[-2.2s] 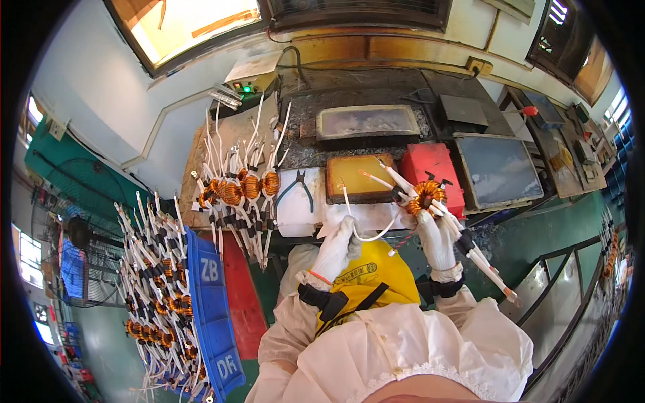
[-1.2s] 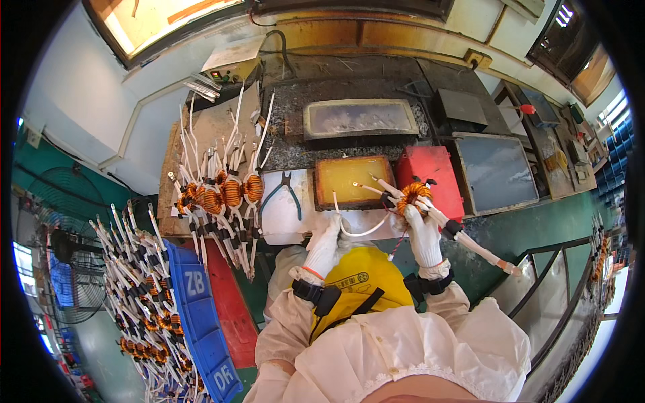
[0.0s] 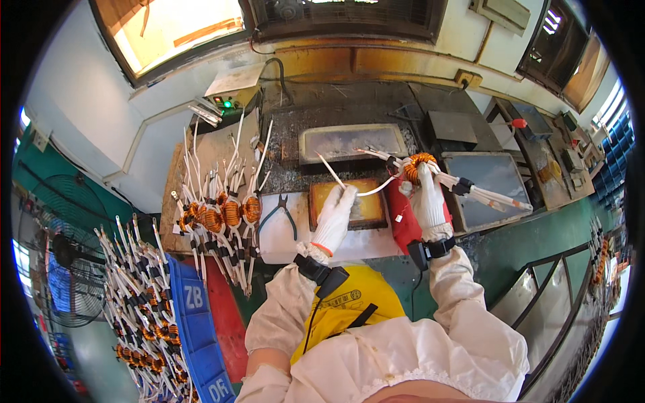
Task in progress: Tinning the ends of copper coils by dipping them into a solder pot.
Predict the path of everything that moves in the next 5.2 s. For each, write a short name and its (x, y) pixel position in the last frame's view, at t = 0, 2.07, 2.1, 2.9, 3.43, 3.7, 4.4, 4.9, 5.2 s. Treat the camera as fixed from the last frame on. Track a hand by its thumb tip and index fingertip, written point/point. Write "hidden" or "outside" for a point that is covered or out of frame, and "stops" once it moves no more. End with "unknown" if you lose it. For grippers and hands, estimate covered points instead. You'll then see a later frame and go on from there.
copper toroid coil with white leads: (420, 168) (407, 157) (407, 156) (403, 151) (405, 151) (405, 150) (405, 151) (410, 151) (417, 153)
left hand: (353, 189)/(356, 194) (344, 165)/(351, 166) (343, 164)/(350, 166) (334, 166)/(343, 167) (338, 166)/(347, 168) (336, 166)/(345, 167) (336, 167)/(344, 167) (341, 170)/(350, 170) (345, 171)/(353, 172)
right hand: (425, 166)/(419, 162) (407, 150)/(405, 150) (407, 150)/(405, 150) (394, 148)/(392, 156) (394, 150)/(399, 153) (393, 153)/(398, 154) (393, 156)/(398, 158) (400, 153)/(407, 156) (405, 155)/(408, 159)

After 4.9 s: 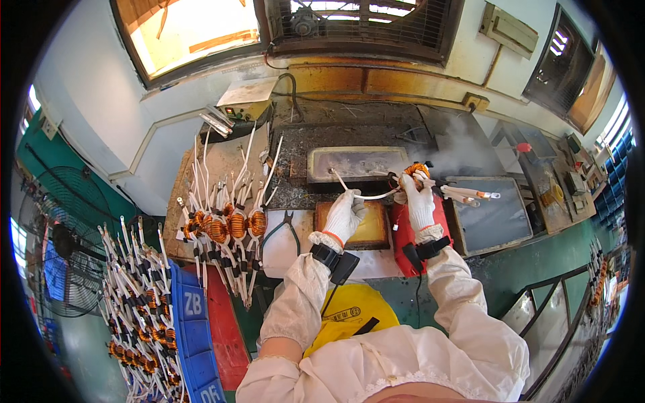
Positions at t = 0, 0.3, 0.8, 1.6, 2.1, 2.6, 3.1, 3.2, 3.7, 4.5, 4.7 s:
copper toroid coil with white leads: (416, 175) (423, 177) (437, 189) (448, 242) (429, 237) (439, 252) (453, 273) (454, 273) (449, 268) (253, 213) (224, 232)
left hand: (348, 190)/(356, 191) (351, 191)/(359, 193) (359, 195)/(368, 197) (422, 243)/(439, 244) (417, 233)/(426, 234) (420, 243)/(424, 249) (444, 269)/(429, 261) (443, 270)/(431, 262) (441, 265)/(431, 271) (252, 211)/(266, 223) (223, 235)/(230, 239)
right hand: (406, 176)/(412, 180) (411, 178)/(414, 183) (432, 190)/(428, 189) (462, 248)/(449, 226) (451, 267)/(431, 276) (521, 259)/(509, 252) (529, 224)/(527, 224) (528, 225)/(526, 224) (530, 231)/(527, 226) (428, 221)/(422, 220) (421, 223)/(416, 222)

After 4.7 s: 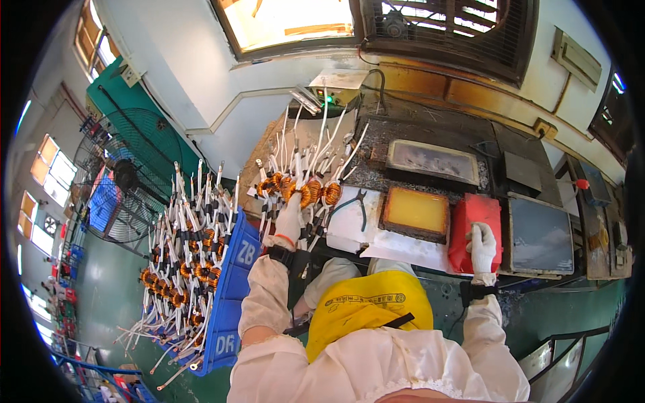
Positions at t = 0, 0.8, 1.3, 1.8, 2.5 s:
copper toroid coil with white leads: (297, 193) (272, 185) (275, 187) (271, 185) (269, 184)
left hand: (296, 197)/(300, 204) (272, 187)/(262, 189) (280, 203)/(269, 192) (281, 200)/(268, 186) (267, 239)/(254, 226)

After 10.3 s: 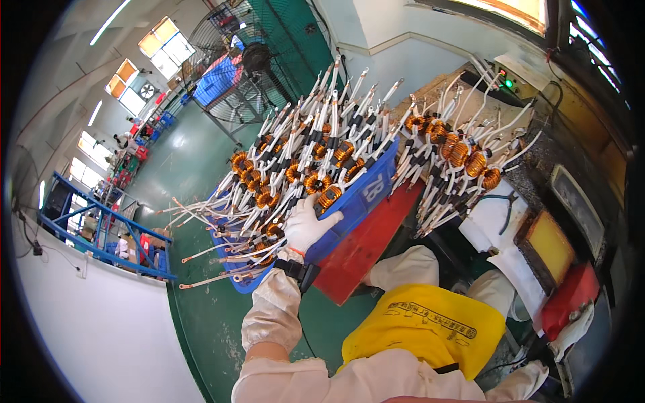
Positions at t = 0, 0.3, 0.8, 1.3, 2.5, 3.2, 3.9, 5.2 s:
copper toroid coil with white leads: (329, 197) (327, 193) (325, 194) (327, 189) (395, 261) (336, 284) (316, 206) (288, 217)
left hand: (336, 216)/(311, 196) (324, 201)/(312, 202) (328, 205)/(322, 195) (321, 201)/(319, 199) (380, 259)/(369, 268) (332, 296)/(319, 307) (308, 206)/(310, 211) (299, 210)/(292, 211)
right hand: (588, 309)/(589, 299) (587, 305)/(586, 296) (585, 309)/(582, 305) (585, 307)/(583, 301) (575, 295)/(572, 290) (556, 280)/(552, 276) (530, 288)/(526, 285) (501, 285)/(497, 279)

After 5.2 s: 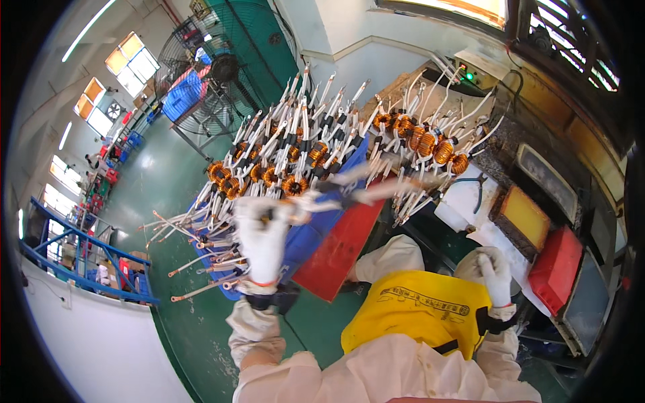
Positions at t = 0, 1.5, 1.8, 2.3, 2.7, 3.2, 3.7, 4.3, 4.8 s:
copper toroid coil with white leads: (279, 213) (486, 286) (483, 292) (465, 292) (461, 296) (497, 285) (544, 303) (554, 312) (555, 289)
left hand: (287, 207)/(280, 208) (415, 263)/(429, 250) (396, 256)/(425, 255) (415, 284)/(420, 271) (426, 280)/(433, 272) (463, 260)/(464, 263) (476, 197)/(482, 186) (504, 207)/(509, 207) (512, 242)/(515, 254)
right hand: (484, 258)/(480, 253) (474, 302)/(481, 281) (469, 303)/(475, 284) (446, 305)/(463, 281) (441, 316)/(453, 291) (483, 301)/(481, 294) (544, 309)/(537, 291) (541, 326)/(542, 311) (537, 299)/(542, 294)

